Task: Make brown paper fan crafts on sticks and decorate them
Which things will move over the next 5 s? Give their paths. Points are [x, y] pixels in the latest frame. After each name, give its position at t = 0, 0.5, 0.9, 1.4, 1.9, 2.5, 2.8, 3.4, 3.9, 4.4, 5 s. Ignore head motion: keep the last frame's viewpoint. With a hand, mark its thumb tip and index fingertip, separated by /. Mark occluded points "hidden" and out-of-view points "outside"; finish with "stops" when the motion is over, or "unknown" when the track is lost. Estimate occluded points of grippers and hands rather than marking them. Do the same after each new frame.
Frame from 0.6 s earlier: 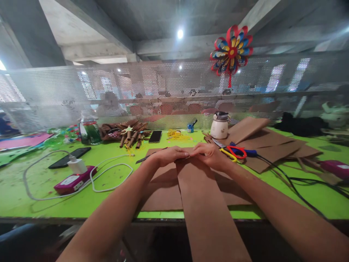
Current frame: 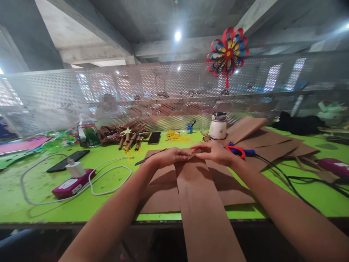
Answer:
long brown paper strip: [201, 204] [203, 205] [205, 204] [211, 204] [214, 204] [211, 204] [203, 204] [203, 203] [204, 203] [216, 201] [218, 201]
left hand: [190, 160]/[195, 161] [192, 160]/[194, 165] [195, 161]/[194, 165] [194, 163]/[193, 165] [195, 162]/[190, 171] [193, 162]/[187, 168] [190, 164]/[189, 168] [193, 163]/[191, 164] [193, 163]/[192, 165] [191, 162]/[195, 164] [192, 158]/[189, 165]
right hand: [196, 155]/[191, 152] [196, 157]/[197, 160] [198, 158]/[196, 159] [198, 160]/[197, 162] [198, 162]/[198, 164] [197, 158]/[200, 164] [196, 162]/[198, 167] [196, 159]/[205, 163] [196, 160]/[203, 163] [201, 152]/[203, 155] [202, 150]/[205, 153]

